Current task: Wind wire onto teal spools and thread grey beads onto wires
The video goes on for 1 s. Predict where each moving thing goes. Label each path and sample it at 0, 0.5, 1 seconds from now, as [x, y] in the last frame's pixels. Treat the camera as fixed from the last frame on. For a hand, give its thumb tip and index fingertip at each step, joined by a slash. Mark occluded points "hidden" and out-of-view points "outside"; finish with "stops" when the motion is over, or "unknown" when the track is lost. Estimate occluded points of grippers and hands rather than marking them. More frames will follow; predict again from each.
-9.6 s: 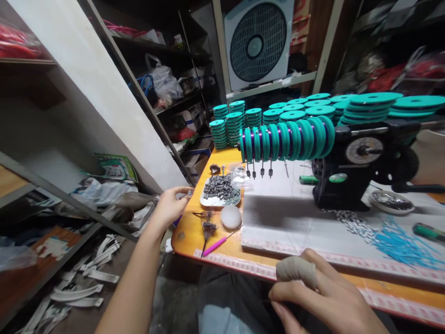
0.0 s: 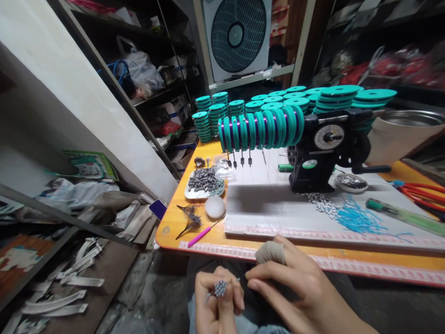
right hand: [260, 273]/[251, 286] [256, 283]/[252, 296] [250, 295]/[246, 299]

